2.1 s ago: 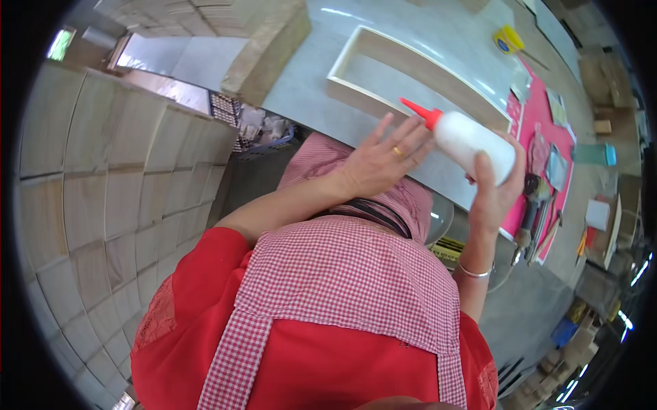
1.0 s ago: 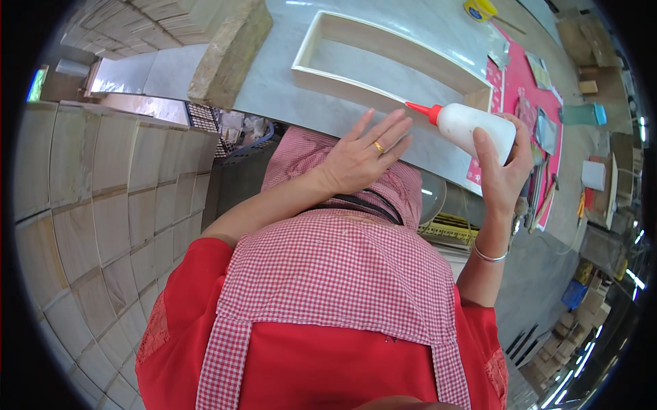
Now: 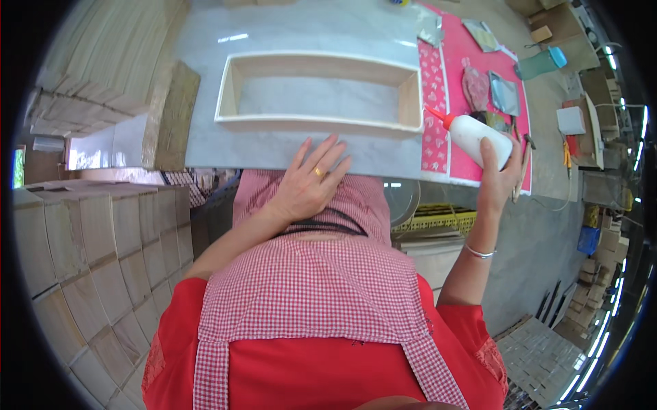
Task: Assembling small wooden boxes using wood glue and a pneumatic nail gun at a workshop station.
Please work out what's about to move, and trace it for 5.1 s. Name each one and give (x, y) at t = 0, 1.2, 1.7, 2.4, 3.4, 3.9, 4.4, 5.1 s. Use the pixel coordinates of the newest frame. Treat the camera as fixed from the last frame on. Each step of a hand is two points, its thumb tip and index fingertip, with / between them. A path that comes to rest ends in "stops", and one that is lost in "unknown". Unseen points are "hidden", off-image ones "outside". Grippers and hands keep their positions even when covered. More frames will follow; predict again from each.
white glue bottle with red nozzle: (475, 138) (447, 72) stops
thin rectangular wooden panel: hidden (439, 300) (516, 245) (302, 84) (315, 91) (320, 91) stops
left hand: (335, 180)/(347, 160) (314, 162)/(305, 171) (300, 168)/(301, 159) (232, 129)/(221, 114) (223, 125)/(214, 119) (216, 127)/(209, 120) (214, 128)/(206, 121) (215, 132)/(203, 123)
right hand: (483, 140)/(498, 133) (427, 291)/(431, 312) (497, 249)/(516, 255) (367, 118)/(344, 42) (375, 96)/(378, 48) (403, 134)/(434, 105) (420, 141)/(432, 118) (419, 143)/(425, 135)

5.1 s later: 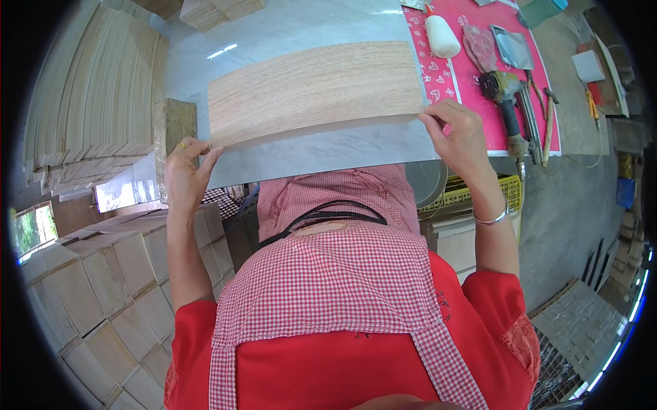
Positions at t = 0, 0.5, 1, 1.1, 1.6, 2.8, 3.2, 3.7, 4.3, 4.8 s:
rectangular wooden box frame: (318, 127) (318, 127) (318, 127) (318, 127) (318, 127) (309, 139) (330, 129) (322, 132) (310, 113) (310, 104)
thin rectangular wooden panel: (316, 88) (306, 86) (306, 86) (306, 86) (306, 86) (301, 100) (321, 90) (313, 97) (298, 87) (299, 81)
yellow pneumatic nail gun: (507, 102) (506, 91) (515, 107) (507, 112) (490, 119) (453, 108) (451, 115) (436, 117) (321, 127) (339, 125)
left hand: (219, 152)/(206, 146) (384, 111)/(371, 62) (387, 107)/(387, 60) (385, 106)/(386, 55) (389, 111)/(386, 62) (272, 145)/(236, 110) (277, 143)/(257, 101) (276, 139)/(254, 100) (271, 147)/(256, 105) (272, 152)/(246, 93)
right hand: (426, 119)/(430, 109) (504, 116)/(519, 99) (507, 134)/(512, 138) (496, 142)/(501, 141) (481, 145)/(489, 141) (444, 145)/(460, 139) (438, 153)/(454, 149) (420, 154)/(435, 147) (315, 175)/(340, 155) (332, 170)/(348, 152)

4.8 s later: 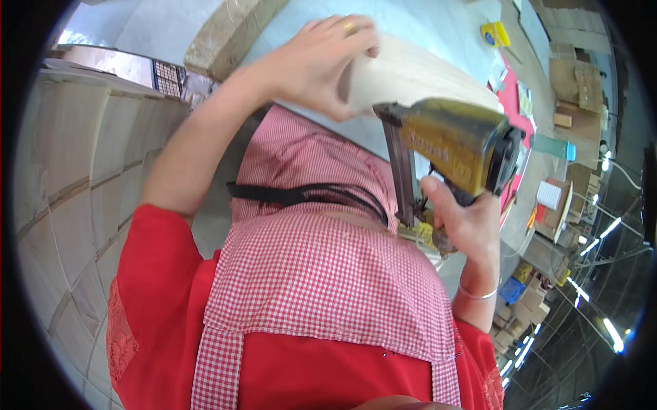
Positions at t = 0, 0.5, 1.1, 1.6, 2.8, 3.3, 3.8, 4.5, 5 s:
rectangular wooden box frame: (406, 97) (390, 93) (375, 98) (375, 103) (378, 86) stops
thin rectangular wooden panel: (421, 78) (433, 87) (419, 101) (418, 106) (428, 98) stops
yellow pneumatic nail gun: (452, 149) (498, 205) (465, 221) (484, 217) (480, 215) (477, 241) (493, 227) (476, 191) (476, 190)
left hand: (347, 107)/(381, 43) (391, 129)/(393, 103) outside outside outside (434, 259)/(436, 246) (413, 232)/(411, 204) (416, 237)/(409, 227) (417, 235)/(406, 225)
right hand: (426, 175)/(435, 167) (481, 219)/(494, 210) (448, 240)/(462, 222) (464, 234)/(473, 224) (465, 228)/(474, 218) (459, 245)/(456, 246) (487, 231)/(478, 228) (496, 181)/(492, 188) (497, 155)/(499, 159)

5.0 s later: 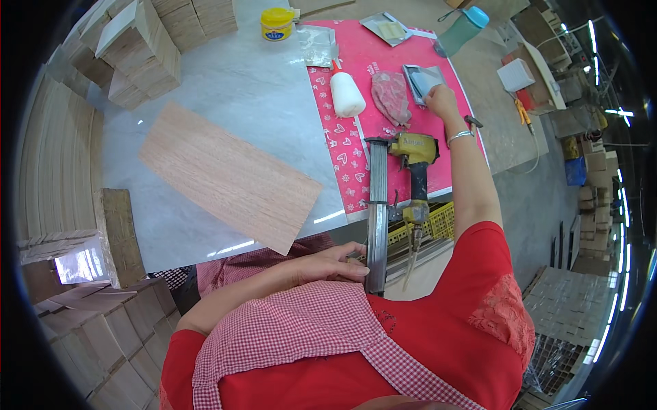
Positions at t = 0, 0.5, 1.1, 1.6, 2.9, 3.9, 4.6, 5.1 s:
rectangular wooden box frame: (230, 180) (230, 180) (230, 180) (230, 180) (230, 180) (267, 172) (269, 176) (259, 175)
thin rectangular wooden panel: (230, 174) (230, 174) (230, 174) (230, 174) (230, 174) (274, 151) (275, 157) (266, 157)
yellow pneumatic nail gun: (407, 166) (400, 163) (405, 164) (405, 164) (489, 192) (386, 220) (378, 210) (377, 224)
silver strip of nails: (419, 87) (401, 143) (379, 165) (377, 163) hidden hidden hidden hidden
left hand: (366, 270)/(369, 258) (367, 270)/(367, 251) (369, 271)/(365, 248) (370, 271)/(364, 246) (373, 256)/(368, 243) (157, 121)/(154, 123) (155, 123)/(153, 124) (150, 135)/(149, 136)
right hand: (423, 95)/(429, 96) (410, 155)/(411, 145) (383, 181)/(385, 170) (375, 182)/(379, 170) (471, 222)/(483, 212) (379, 245)/(384, 218) (372, 236)/(377, 208) (374, 254)/(381, 226)

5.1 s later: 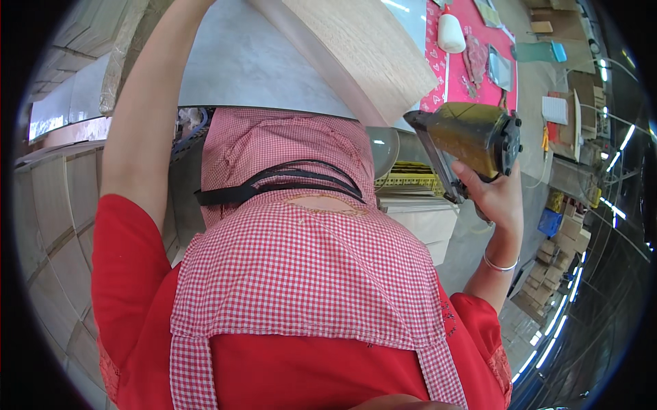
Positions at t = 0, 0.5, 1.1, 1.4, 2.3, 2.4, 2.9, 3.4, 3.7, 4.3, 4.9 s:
rectangular wooden box frame: (323, 59) (356, 92) (354, 92) (356, 93) (367, 76) (369, 77) (374, 74) (367, 69) (364, 66) (361, 78) (353, 79)
thin rectangular wooden panel: (361, 41) (363, 46) (354, 51) (352, 49) (366, 50) (368, 51) (374, 49) (382, 50) (382, 50) (377, 49) (368, 50)
yellow pneumatic nail gun: (467, 141) (509, 133) (499, 136) (500, 137) (469, 123) (470, 125) (476, 121) (451, 120) (442, 115) (441, 114) (447, 116)
left hand: outside (321, 64)/(310, 26) (335, 72)/(350, 36) (337, 71)/(351, 35) (371, 83)/(383, 45) (372, 85)/(384, 46) (376, 85)/(385, 40) (323, 92)/(329, 44) (319, 82)/(326, 43) (299, 80)/(318, 9) (264, 98)/(274, 17)
right hand: (455, 165)/(466, 146) (495, 148)/(499, 151) (486, 152)/(489, 155) (483, 154)/(487, 155) (450, 142)/(455, 145) (450, 145)/(454, 149) (451, 142)/(457, 135) (433, 142)/(446, 131) (424, 140)/(439, 133) (422, 140)/(441, 135) (428, 143)/(442, 136)

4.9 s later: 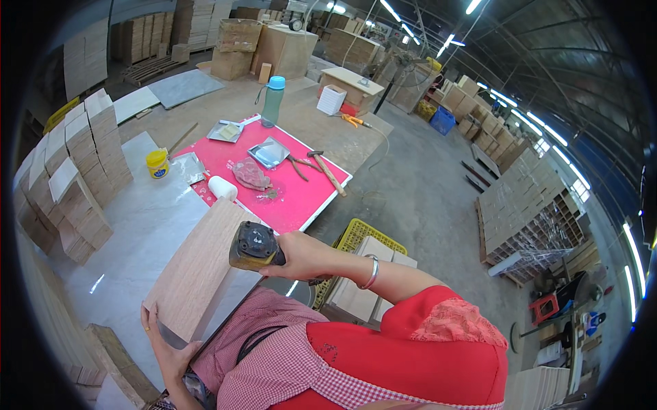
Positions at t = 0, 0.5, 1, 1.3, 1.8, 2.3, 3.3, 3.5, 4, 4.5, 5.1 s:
rectangular wooden box frame: (214, 289) (211, 275) (187, 312) (189, 311) (189, 310) (194, 290) (196, 293) (196, 294) (197, 295) (198, 273) (213, 287)
thin rectangular wooden panel: (199, 269) (204, 267) (187, 267) (187, 268) (187, 267) (169, 269) (168, 272) (168, 273) (167, 273) (177, 259) (187, 268)
yellow pneumatic nail gun: (257, 248) (270, 244) (225, 286) (215, 299) (224, 292) (179, 282) (171, 286) (170, 287) (166, 285) (239, 175) (282, 189)
left hand: (198, 345)/(151, 305) (200, 330)/(161, 299) (203, 325)/(158, 296) (205, 326)/(159, 297) (206, 326)/(156, 296) (209, 324)/(146, 302) (208, 325)/(145, 304) (208, 326)/(145, 304) (208, 326)/(146, 304) (209, 327)/(147, 305) (192, 340)/(143, 315)
right hand: (267, 273)/(271, 256) (278, 272)/(277, 245) (244, 315)/(232, 291) (228, 324)/(229, 304) (243, 325)/(235, 301) (194, 304)/(198, 287) (185, 309)/(188, 291) (184, 309)/(187, 291) (180, 308)/(180, 287) (240, 190)/(252, 186) (294, 203)/(296, 182)

